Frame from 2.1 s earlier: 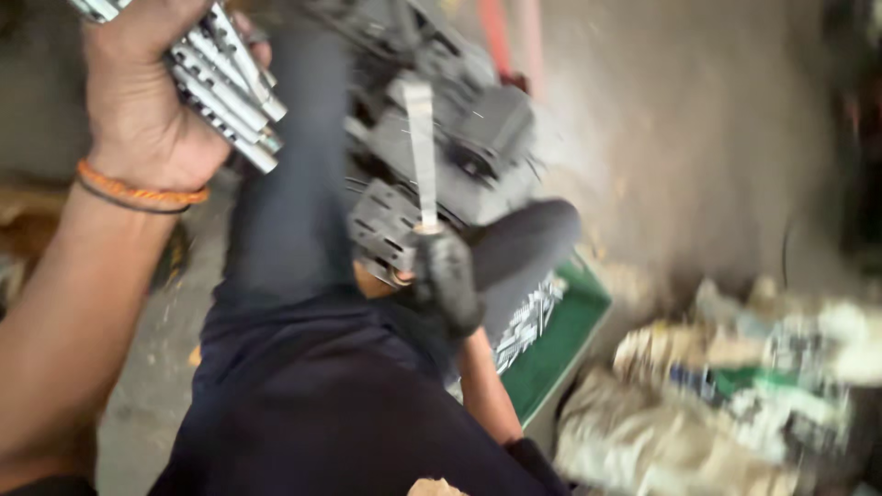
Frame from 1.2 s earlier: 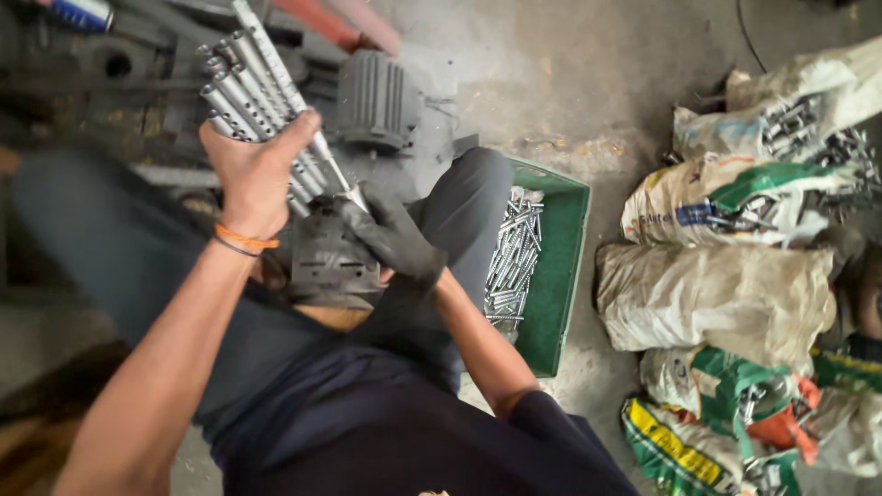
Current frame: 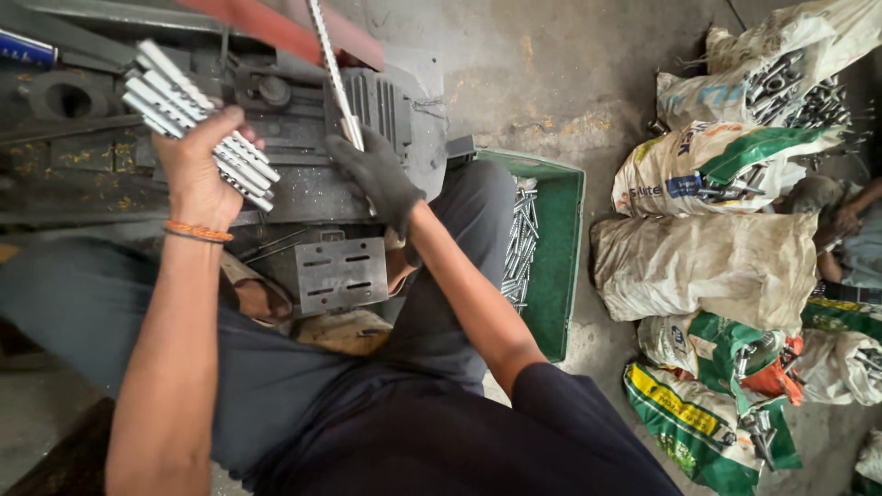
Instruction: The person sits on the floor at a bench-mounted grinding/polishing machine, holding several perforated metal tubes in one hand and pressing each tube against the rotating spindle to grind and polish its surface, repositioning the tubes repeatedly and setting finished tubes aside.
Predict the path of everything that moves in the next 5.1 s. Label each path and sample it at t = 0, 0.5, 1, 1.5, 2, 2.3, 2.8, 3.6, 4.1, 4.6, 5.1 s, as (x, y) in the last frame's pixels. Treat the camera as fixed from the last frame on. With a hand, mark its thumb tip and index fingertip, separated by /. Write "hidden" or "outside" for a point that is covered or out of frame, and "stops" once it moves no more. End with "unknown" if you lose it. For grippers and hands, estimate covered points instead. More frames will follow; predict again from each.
bundle of perforated metal tubes: (201, 127) (173, 98) (159, 95) (160, 95) (165, 94) (165, 91) (169, 87) (177, 80) (177, 78) (180, 77) (185, 77)
steel mandrel rod with handle: (353, 135) (312, 119) (313, 116) (307, 111) (304, 86) (297, 65) (289, 29) (299, 18) stops
perforated metal tube: (328, 55) (297, 45) (303, 44) (295, 41) (297, 34) (290, 22) (284, 1) outside outside stops
left hand: (234, 113)/(215, 103) (192, 76)/(184, 76) (174, 75)/(165, 72) (175, 74)/(168, 75) (179, 73)/(171, 74) (181, 71)/(172, 69) (186, 68)/(176, 66) (195, 63)/(185, 61) (196, 63)/(184, 59) stops
right hand: (328, 137)/(335, 145) (288, 129)/(301, 140) (290, 128)/(303, 139) (283, 124)/(297, 138) (279, 101)/(295, 120) (263, 84)/(262, 90) (257, 39)/(268, 63) (272, 23)/(280, 48) (273, 25)/(283, 48) (278, 29)/(272, 44) (272, 26)/(257, 36)

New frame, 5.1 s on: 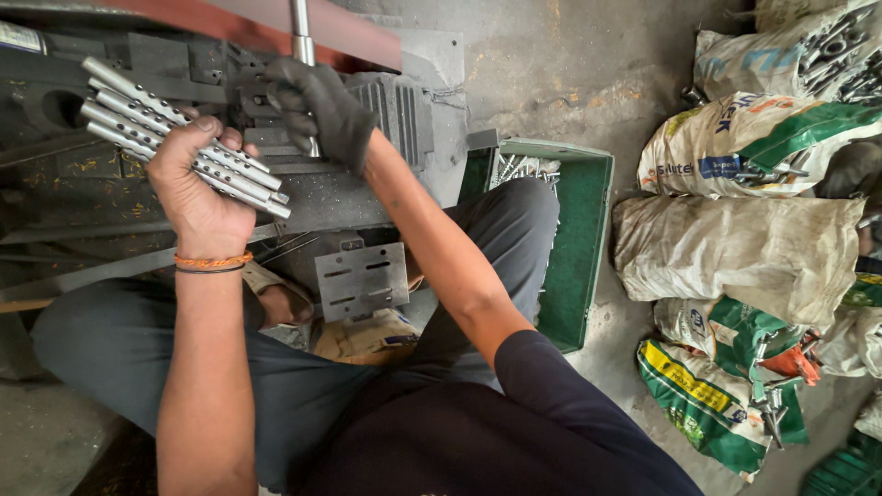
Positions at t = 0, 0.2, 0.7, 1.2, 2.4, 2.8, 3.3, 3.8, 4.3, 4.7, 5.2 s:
bundle of perforated metal tubes: (187, 142) (188, 137) (188, 133) (182, 130) (252, 185) (216, 201) (245, 214) (249, 197) (190, 172) (181, 168) (176, 168)
steel mandrel rod with handle: (303, 51) (284, 63) (299, 112) (310, 142) (394, 260) (394, 273) (386, 279) (357, 204) (327, 157) (318, 163) (319, 163)
perforated metal tube: (299, 17) (272, 12) (283, 31) (298, 59) hidden hidden hidden hidden hidden hidden hidden
perforated metal tube: hidden hidden hidden hidden hidden (255, 164) (272, 188) (332, 131) (308, 80) stops
left hand: (204, 123)/(190, 118) (205, 120)/(192, 114) (205, 112)/(196, 114) (216, 116)/(189, 105) (226, 191)/(209, 183) (179, 147)/(187, 160) (257, 178)/(262, 176) (286, 167)/(267, 169) (222, 142)/(205, 145) (208, 139)/(194, 145) (201, 138)/(191, 146)
right hand: (275, 69)/(259, 81) (260, 88)/(252, 103) (273, 150)/(279, 152) (283, 171)/(297, 183) (415, 308)/(410, 291) (425, 312)/(414, 320) (397, 304)/(400, 309) (344, 207)/(345, 228) (302, 172)/(318, 182) (294, 178)/(308, 186) (294, 180)/(308, 189)

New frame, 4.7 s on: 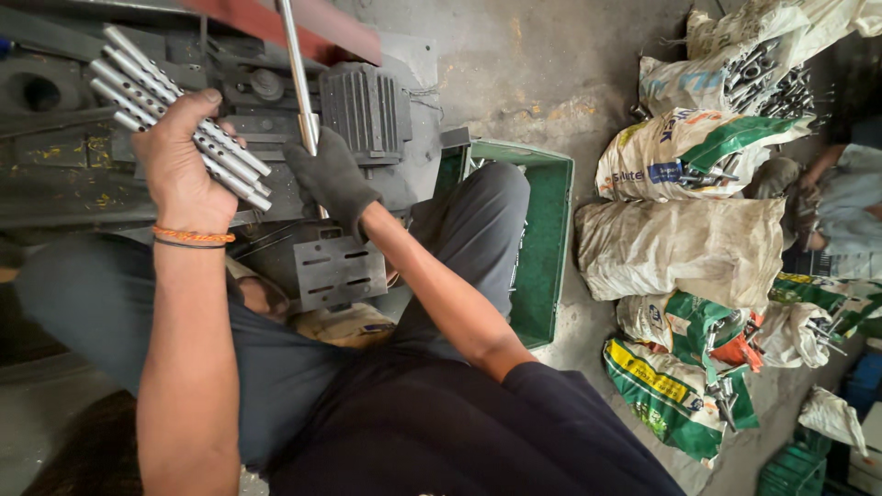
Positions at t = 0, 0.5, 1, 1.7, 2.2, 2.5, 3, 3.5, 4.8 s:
bundle of perforated metal tubes: (182, 121) (178, 119) (177, 120) (177, 121) (183, 120) (193, 118) (199, 117) (202, 113) (195, 109)
steel mandrel rod with handle: (309, 132) (310, 132) (302, 122) (290, 78) (294, 53) (292, 43) (289, 39) (290, 38) (294, 97)
perforated metal tube: (295, 55) (299, 54) (289, 48) (280, 31) (287, 19) (284, 12) (285, 8) (289, 11) (286, 35)
right hand: (286, 145)/(298, 154) (286, 147)/(299, 157) (276, 137)/(288, 151) (261, 91)/(278, 116) (265, 72)/(273, 86) (260, 58)/(267, 79) (263, 49)/(253, 67) (268, 46)/(239, 51) (265, 118)/(273, 139)

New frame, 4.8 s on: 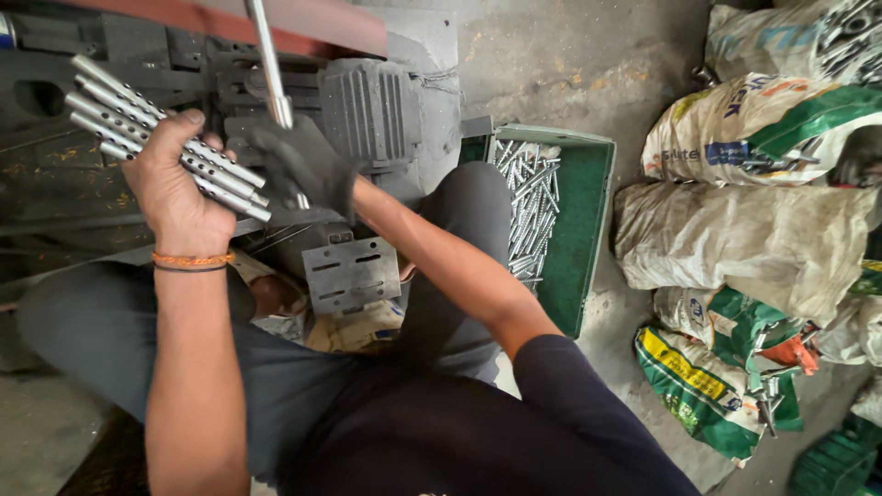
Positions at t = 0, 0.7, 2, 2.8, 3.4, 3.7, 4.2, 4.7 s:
bundle of perforated metal tubes: (168, 142) (240, 195) (257, 209) (231, 216) (259, 228) (232, 204) (142, 173) (142, 168)
steel mandrel rod with handle: (281, 113) (322, 211) (422, 293) (396, 307) (379, 297) (349, 223) (310, 149) (307, 153)
perforated metal tube: (266, 44) (304, 165) (431, 207) hidden hidden hidden hidden hidden
perforated metal tube: hidden hidden hidden (253, 188) (287, 195) (309, 127) (280, 60) (284, 65)
left hand: (193, 115)/(177, 122) (253, 144)/(246, 137) (288, 200)/(283, 189) (214, 173)/(222, 179) (313, 225)/(292, 206) (275, 176)/(256, 172) (160, 128)/(152, 137) (154, 126)/(148, 136)
right hand: (250, 141)/(262, 161) (303, 244)/(328, 250) (404, 320)/(425, 336) (421, 364)/(411, 342) (365, 324)/(369, 315) (327, 246)/(324, 242) (286, 165)/(298, 169) (289, 176)/(300, 174)

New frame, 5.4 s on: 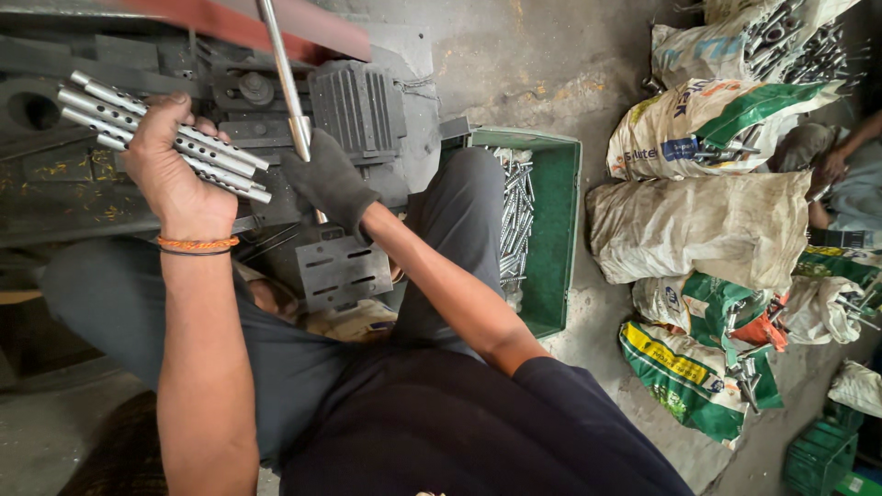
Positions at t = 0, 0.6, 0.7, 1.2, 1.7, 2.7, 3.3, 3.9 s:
bundle of perforated metal tubes: (165, 139) (166, 140) (166, 139) (167, 140) (171, 138) (186, 133) (193, 133) (196, 132)
steel mandrel rod with handle: (300, 136) (293, 127) (292, 125) (293, 113) (292, 97) (291, 73) (285, 59) (274, 48)
perforated metal tube: (281, 58) (276, 56) (275, 55) (279, 52) (280, 46) (282, 35) (277, 26) (265, 17)
left hand: (179, 101)/(172, 111) (180, 102)/(170, 109) (182, 102)/(172, 109) (183, 102)/(173, 112) (187, 101)/(178, 110) (201, 99)/(191, 105) (208, 101)/(199, 108) (213, 101)/(202, 110)
right hand: (283, 158)/(295, 160) (274, 146)/(288, 151) (274, 144)/(288, 149) (273, 137)/(287, 147) (268, 120)/(282, 128) (272, 98)/(285, 106) (257, 72)/(277, 96) (250, 64)/(251, 82)

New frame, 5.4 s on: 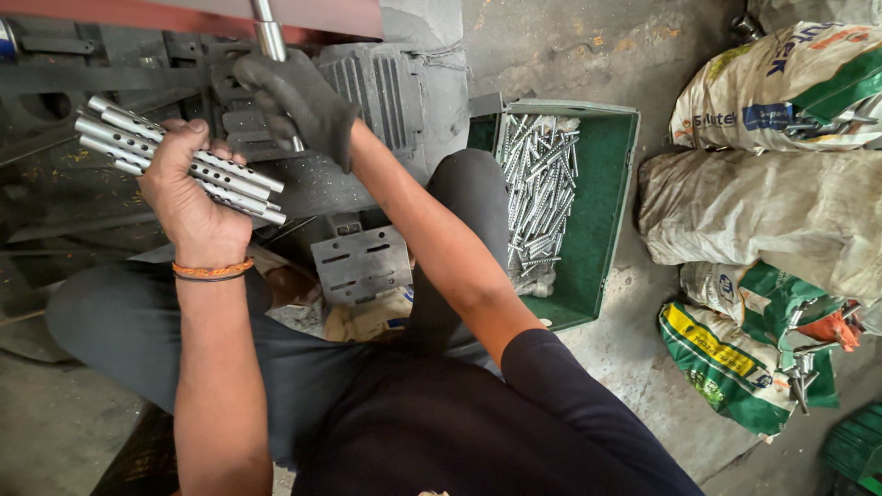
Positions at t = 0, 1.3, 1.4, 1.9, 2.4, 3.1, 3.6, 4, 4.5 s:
bundle of perforated metal tubes: (181, 161) (166, 163) (167, 156) (274, 180) (232, 183) (219, 216) (210, 194) (161, 191) (164, 188)
steel mandrel rod with handle: (271, 43) (322, 143) (317, 150) (356, 234) (414, 280) (379, 275) (341, 209) (314, 155) (306, 141)
perforated metal tube: (262, 10) (292, 62) (281, 72) (319, 190) hidden hidden hidden hidden hidden
perforated metal tube: hidden hidden hidden hidden hidden (246, 183) (287, 110) (276, 60) (278, 57)
left hand: (197, 128)/(183, 131) (197, 133)/(168, 129) (200, 127)/(163, 121) (263, 186)/(236, 168) (215, 201)/(186, 190) (182, 159)/(197, 170) (236, 151)/(217, 154) (175, 136)/(154, 150) (179, 134)/(156, 149)
right hand: (244, 72)/(263, 94) (301, 174)/(316, 182) (296, 195)/(300, 197) (341, 272)/(347, 266) (423, 332)/(418, 301) (410, 311)/(409, 323) (318, 225)/(320, 222) (288, 176)/(300, 177) (281, 163)/(298, 176)

